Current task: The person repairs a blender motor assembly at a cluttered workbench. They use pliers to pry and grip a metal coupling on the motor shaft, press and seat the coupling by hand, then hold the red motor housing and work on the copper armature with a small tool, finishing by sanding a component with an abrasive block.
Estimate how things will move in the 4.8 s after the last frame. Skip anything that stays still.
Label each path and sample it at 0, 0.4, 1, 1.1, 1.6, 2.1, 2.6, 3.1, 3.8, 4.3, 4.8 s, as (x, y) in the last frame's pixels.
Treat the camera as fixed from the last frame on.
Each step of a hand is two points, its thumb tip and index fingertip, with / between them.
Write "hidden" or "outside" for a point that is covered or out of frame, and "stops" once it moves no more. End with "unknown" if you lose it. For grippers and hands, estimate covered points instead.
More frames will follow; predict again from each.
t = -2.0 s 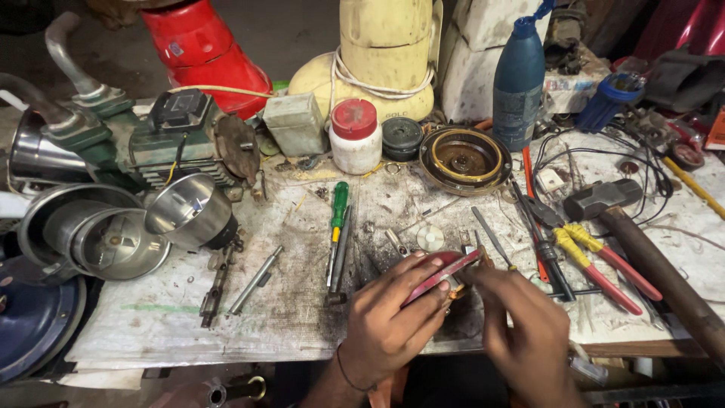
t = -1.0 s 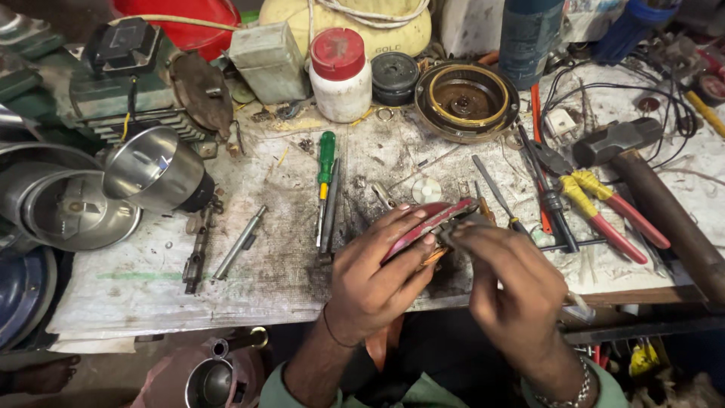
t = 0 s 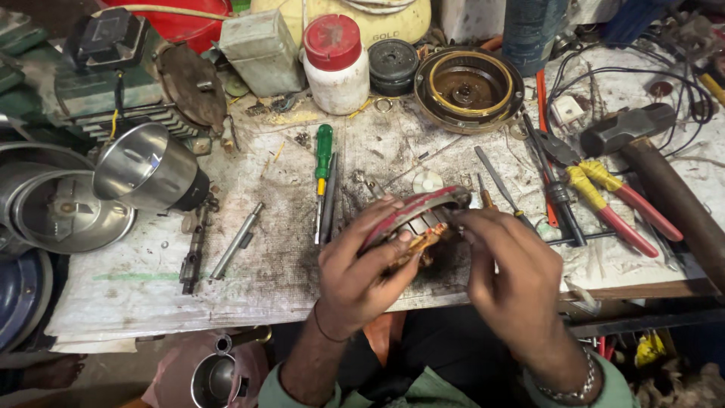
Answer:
red motor housing with copper windings: (417, 221) (430, 236) (440, 241) (437, 241) (446, 238) (442, 236) (451, 239) (450, 239) (453, 238) (448, 240) (449, 245)
grey sandpaper piece: (452, 213) (453, 234) (460, 247) (480, 225) (474, 235) (476, 228) (483, 233) (484, 235) (495, 233) (490, 235) (488, 234)
left hand: (417, 253)/(405, 240) (425, 266)/(417, 255) (438, 272)/(436, 261) (436, 271)/(433, 260) (447, 269)/(442, 254) (440, 272)/(433, 256) (446, 270)/(444, 255) (448, 268)/(443, 256) (451, 270)/(445, 259) (442, 276)/(441, 259) (447, 275)/(442, 264)
right hand: (477, 242)/(465, 218) (491, 253)/(469, 229) (496, 257)/(476, 232) (500, 259)/(480, 232) (503, 257)/(488, 234) (501, 255)/(482, 234) (508, 259)/(491, 237) (507, 260)/(493, 238) (507, 270)/(487, 246) (504, 273)/(484, 246) (504, 268)/(485, 239)

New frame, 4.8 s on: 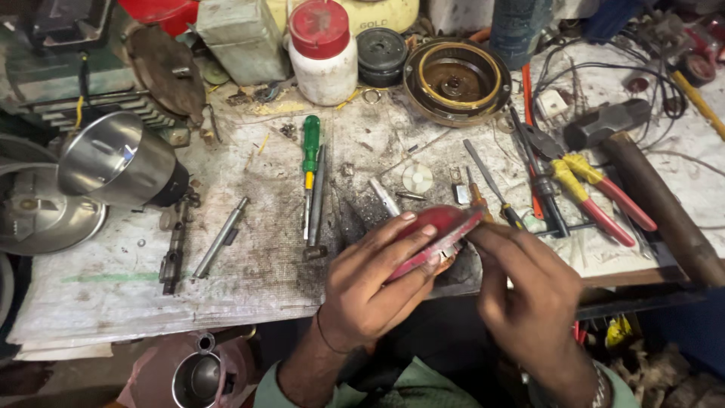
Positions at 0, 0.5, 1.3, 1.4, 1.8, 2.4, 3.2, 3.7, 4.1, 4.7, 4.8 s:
red motor housing with copper windings: (439, 238) (437, 235) (435, 231) (432, 231) (432, 232) (436, 236) (434, 229) (428, 221) (431, 227) (425, 218) (422, 216)
grey sandpaper piece: (477, 227) (469, 232) (463, 231) (463, 230) (460, 232) (482, 228) (465, 223) (457, 219) stops
left hand: (437, 268)/(433, 257) (434, 270)/(431, 254) (439, 264)/(433, 247) (435, 266)/(427, 248) (429, 264)/(427, 248) (435, 269)/(430, 258) (437, 265)/(431, 243) (425, 258)/(423, 231) (427, 267)/(426, 242) (422, 251)/(418, 230) (421, 250)/(417, 228)
right hand: (492, 259)/(475, 232) (497, 262)/(474, 233) (494, 253)/(475, 227) (490, 246)/(475, 220) (489, 251)/(467, 229) (488, 254)/(468, 231) (488, 243)/(471, 218) (483, 241)/(468, 219) (485, 246)/(467, 220) (482, 231)/(468, 210) (482, 229)/(469, 209)

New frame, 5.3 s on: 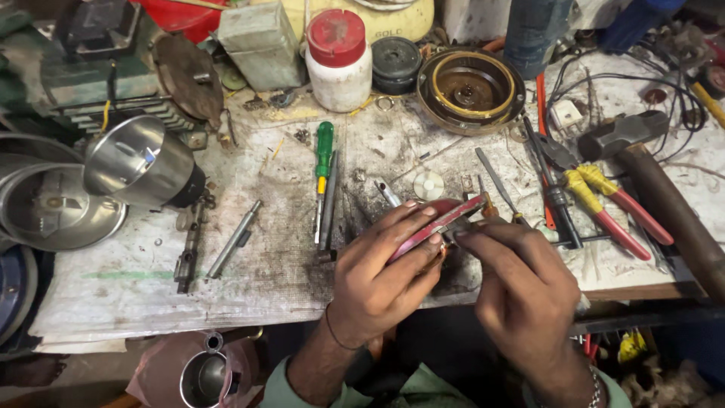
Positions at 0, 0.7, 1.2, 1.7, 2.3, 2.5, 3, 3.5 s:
red motor housing with copper windings: (438, 226) (437, 225) (441, 219) (443, 214) (446, 210) (453, 219) (455, 223) (443, 213)
grey sandpaper piece: (458, 231) (466, 263) (459, 269) (461, 258) (490, 237) (465, 260) (470, 267) (499, 264)
left hand: (439, 260)/(435, 238) (429, 269)/(439, 233) (433, 266)/(447, 226) (437, 262)/(451, 222) (428, 267)/(452, 221) (430, 286)/(462, 228) (436, 293)/(460, 236) (423, 277)/(445, 222)
right hand: (496, 248)/(473, 223) (495, 266)/(486, 251) (497, 278)/(470, 257) (484, 278)/(459, 253) (465, 297)/(450, 265) (468, 304)/(451, 271) (497, 313)/(467, 272) (505, 244)/(495, 227)

